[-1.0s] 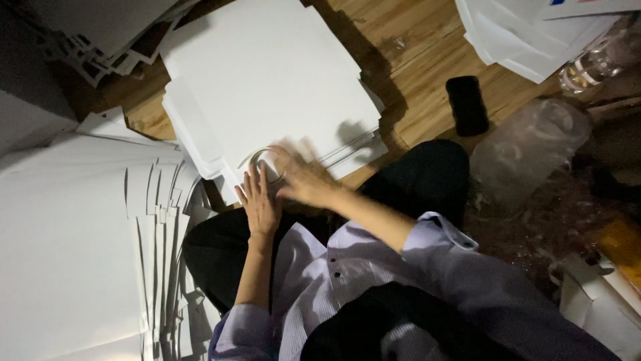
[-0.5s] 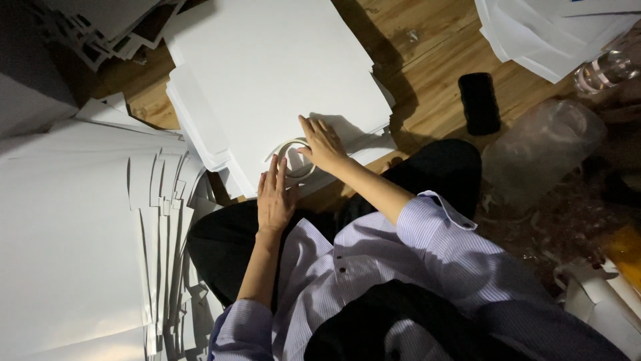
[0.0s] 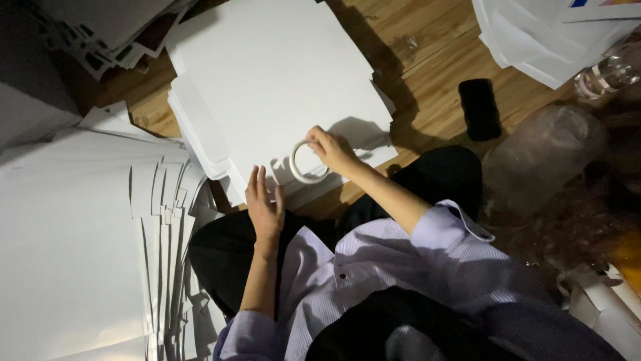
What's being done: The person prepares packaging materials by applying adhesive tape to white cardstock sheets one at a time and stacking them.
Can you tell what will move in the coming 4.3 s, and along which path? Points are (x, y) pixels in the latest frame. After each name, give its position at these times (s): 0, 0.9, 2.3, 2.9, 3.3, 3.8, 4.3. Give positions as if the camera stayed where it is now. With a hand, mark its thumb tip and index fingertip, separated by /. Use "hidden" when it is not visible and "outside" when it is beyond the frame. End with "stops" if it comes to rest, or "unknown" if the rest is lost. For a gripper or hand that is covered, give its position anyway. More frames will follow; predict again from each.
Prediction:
white adhesive tape roll: (309, 161) (304, 174) (330, 180) (367, 145) (324, 179) (298, 187) (279, 189)
left hand: (280, 186)/(266, 167) (300, 193)/(289, 178) (241, 185)/(224, 159) (259, 190)/(232, 175) (243, 197)/(237, 188) (240, 192)/(240, 191) (276, 208)/(273, 208)
right hand: (310, 145)/(308, 140) (316, 173)/(316, 164) (316, 176)/(319, 170) (375, 112)/(375, 122) (312, 161)/(315, 158) (275, 168)/(278, 167) (266, 181)/(267, 179)

